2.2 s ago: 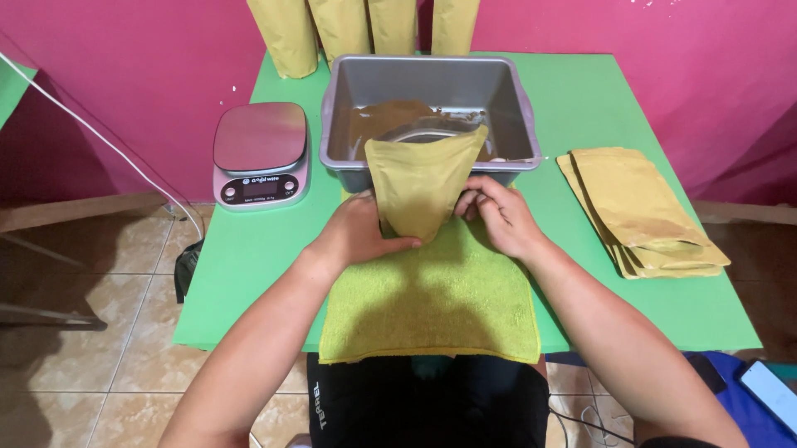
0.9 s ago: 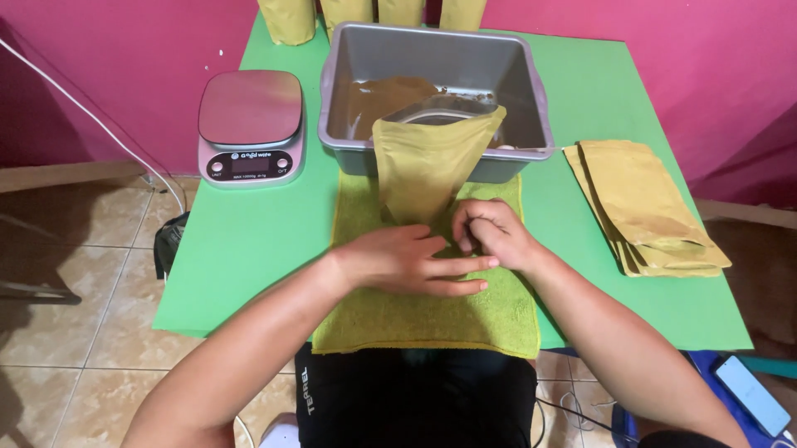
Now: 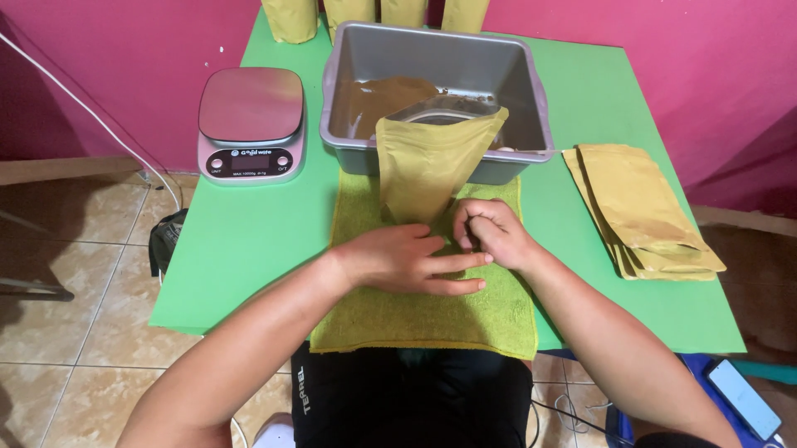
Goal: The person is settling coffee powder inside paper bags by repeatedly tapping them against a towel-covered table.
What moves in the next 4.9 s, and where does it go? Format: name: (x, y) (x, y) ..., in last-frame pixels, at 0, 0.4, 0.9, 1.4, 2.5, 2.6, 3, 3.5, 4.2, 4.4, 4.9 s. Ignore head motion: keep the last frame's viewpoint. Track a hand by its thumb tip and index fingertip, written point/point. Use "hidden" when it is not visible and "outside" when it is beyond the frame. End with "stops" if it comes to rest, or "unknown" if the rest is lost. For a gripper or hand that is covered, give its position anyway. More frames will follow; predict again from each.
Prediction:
open yellow-brown paper pouch: (432, 165) (432, 165) (432, 165) (432, 165) (464, 185) (470, 183) (445, 175) (488, 183) (448, 177) (499, 169) (417, 151)
left hand: (440, 268)/(479, 289) (439, 265)/(480, 287) (435, 263)/(480, 286) (434, 267)/(459, 284) (401, 200)/(398, 197) (400, 198)/(399, 190) (411, 215)/(392, 186) (419, 228)/(410, 177) (423, 234)/(398, 197) (419, 219)/(402, 161) (415, 207)/(384, 198)
right hand: (468, 222)/(453, 236) (470, 220)/(452, 235) (470, 220)/(450, 234) (482, 201)/(463, 208) (441, 227)/(439, 194) (445, 224)/(442, 196) (433, 240)/(431, 194) (445, 229)/(445, 198) (439, 231)/(434, 199) (446, 218)/(448, 194) (436, 225)/(452, 182)

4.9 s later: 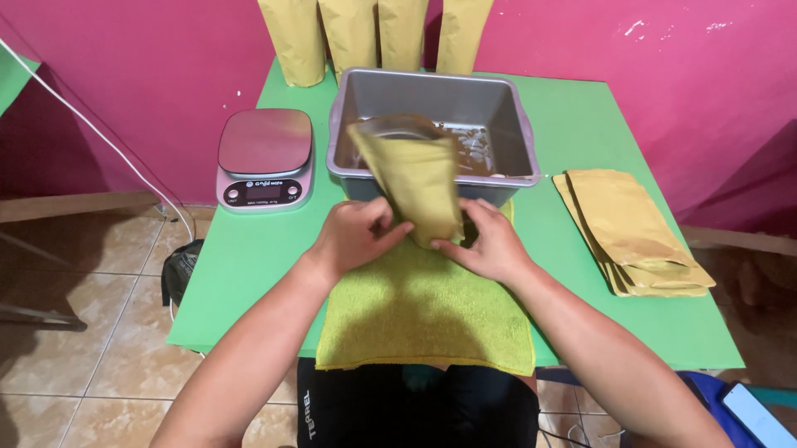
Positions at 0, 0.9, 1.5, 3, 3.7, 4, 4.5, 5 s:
open yellow-brown paper pouch: (413, 180) (435, 222) (471, 204) (456, 190) (435, 200) (428, 199) (413, 201) (332, 221)
left hand: (413, 231)/(384, 224) (415, 263)/(422, 209) (397, 243)/(402, 189) (423, 255)/(408, 199) (421, 262)/(400, 222) (421, 266)/(408, 216) (424, 263)/(418, 212) (319, 221)/(338, 205)
right hand: (433, 248)/(447, 208) (433, 281)/(429, 208) (441, 253)/(443, 221) (437, 252)/(439, 226) (443, 268)/(443, 224) (445, 269)/(448, 223) (723, 328)/(732, 302) (671, 376)/(693, 386)

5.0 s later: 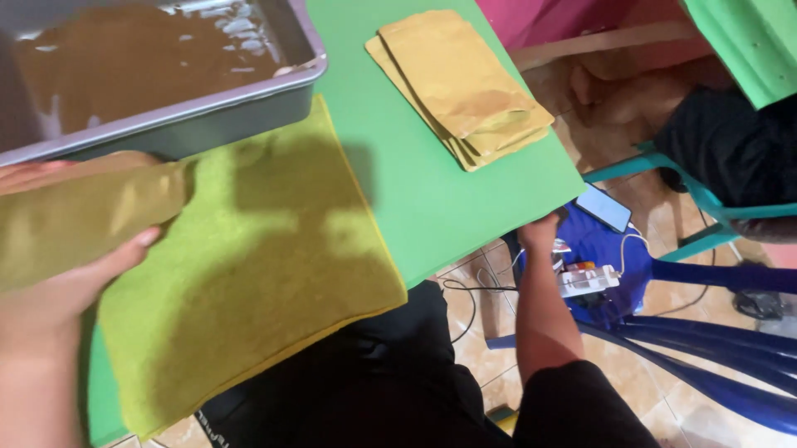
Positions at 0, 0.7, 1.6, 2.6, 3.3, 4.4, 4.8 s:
open yellow-brown paper pouch: (81, 218) (103, 163) (108, 147) (161, 146) (181, 160) (181, 148) (175, 145)
left hand: (49, 232)/(71, 192) (170, 228)/(120, 195) (197, 234)/(128, 238) (202, 238)/(152, 178) (188, 231)/(153, 192) (195, 255)/(150, 199) (174, 247)/(90, 165)
right hand: (536, 202)/(553, 202) (433, 263)/(447, 256) (399, 262)/(403, 249) (302, 272)/(281, 218) (225, 239)/(188, 188) (226, 227)/(198, 194) (215, 226)/(193, 191)

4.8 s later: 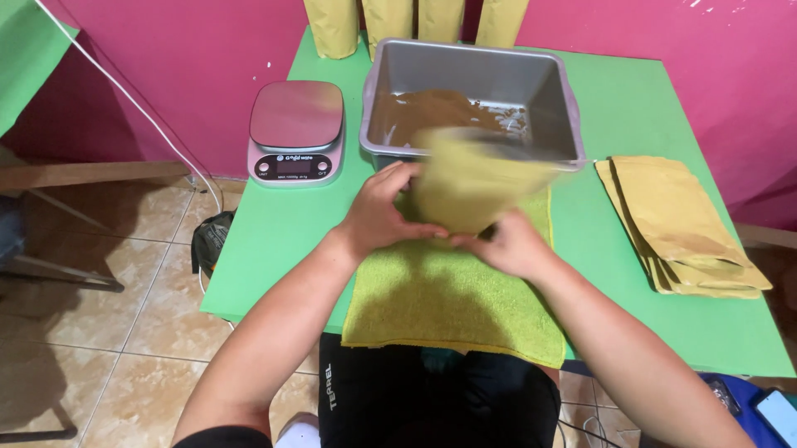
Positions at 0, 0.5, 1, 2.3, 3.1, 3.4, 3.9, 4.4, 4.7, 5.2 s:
open yellow-brown paper pouch: (476, 182) (465, 183) (466, 175) (466, 178) (467, 179) (482, 174) (489, 173) (479, 189) (492, 176) (485, 190)
left hand: (447, 238)/(434, 174) (449, 253)/(437, 195) (452, 245)/(440, 177) (449, 243)/(437, 184) (449, 250)/(438, 194) (451, 247)/(442, 191) (453, 246)/(443, 167) (453, 249)/(441, 189) (451, 247)/(441, 168) (455, 244)/(441, 186)

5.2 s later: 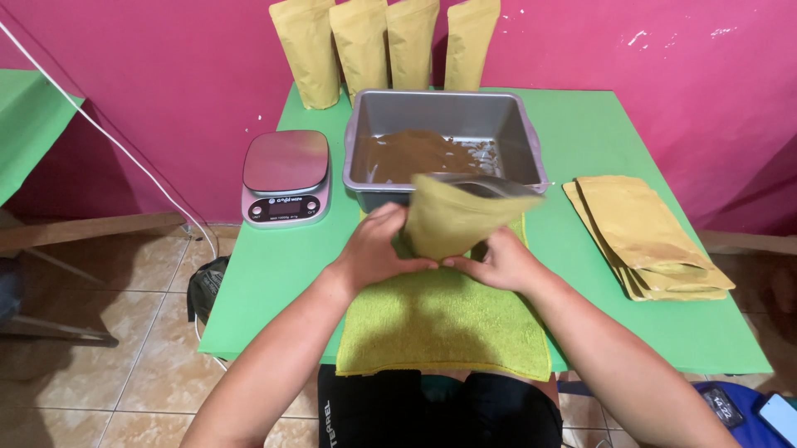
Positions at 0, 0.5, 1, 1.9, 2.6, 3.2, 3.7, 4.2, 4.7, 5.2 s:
open yellow-brown paper pouch: (461, 215) (448, 209) (452, 204) (451, 208) (447, 208) (467, 192) (412, 201) (433, 199) (451, 216) (446, 210)
left hand: (438, 267)/(421, 215) (440, 273)/(417, 201) (436, 265)/(417, 198) (436, 268)/(418, 209) (435, 262)/(415, 205) (426, 267)/(410, 200) (414, 265)/(392, 208) (429, 269)/(410, 198) (441, 266)/(425, 220) (438, 268)/(424, 223)
right hand: (446, 259)/(440, 231) (447, 268)/(443, 227) (448, 264)/(440, 235) (446, 265)/(442, 232) (444, 262)/(444, 226) (450, 256)/(456, 220) (440, 266)/(446, 242) (446, 263)/(449, 219) (449, 264)/(448, 228) (469, 236)/(463, 199)

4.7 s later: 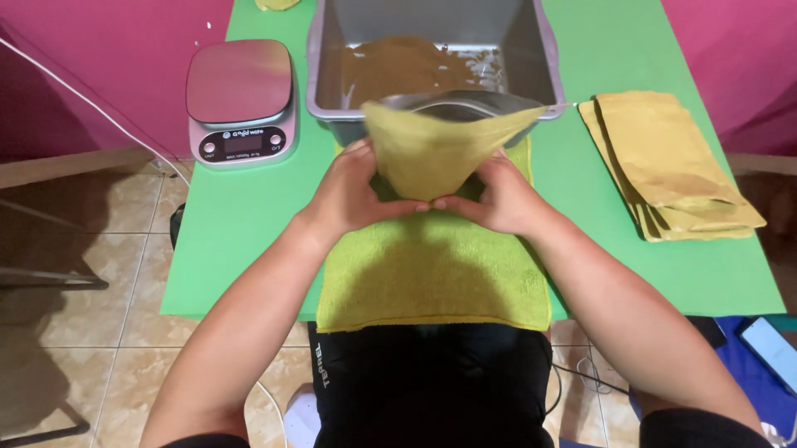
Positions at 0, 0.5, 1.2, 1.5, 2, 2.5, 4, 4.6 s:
open yellow-brown paper pouch: (442, 147) (435, 139) (435, 138) (384, 141) (379, 134) (384, 130) (351, 177) (345, 162)
left hand: (429, 209)/(410, 153) (426, 211)/(410, 155) (425, 210)/(412, 159) (419, 203)/(406, 158) (396, 208)/(384, 162) (392, 206)/(372, 174) (376, 210)/(377, 152) (374, 210)/(358, 171)
right hand: (440, 205)/(438, 162) (462, 172)/(457, 126) (486, 153)/(468, 115) (683, 298)/(664, 247) (681, 334)/(695, 335) (582, 319)/(601, 303) (575, 316)/(602, 301) (664, 314)/(686, 329)

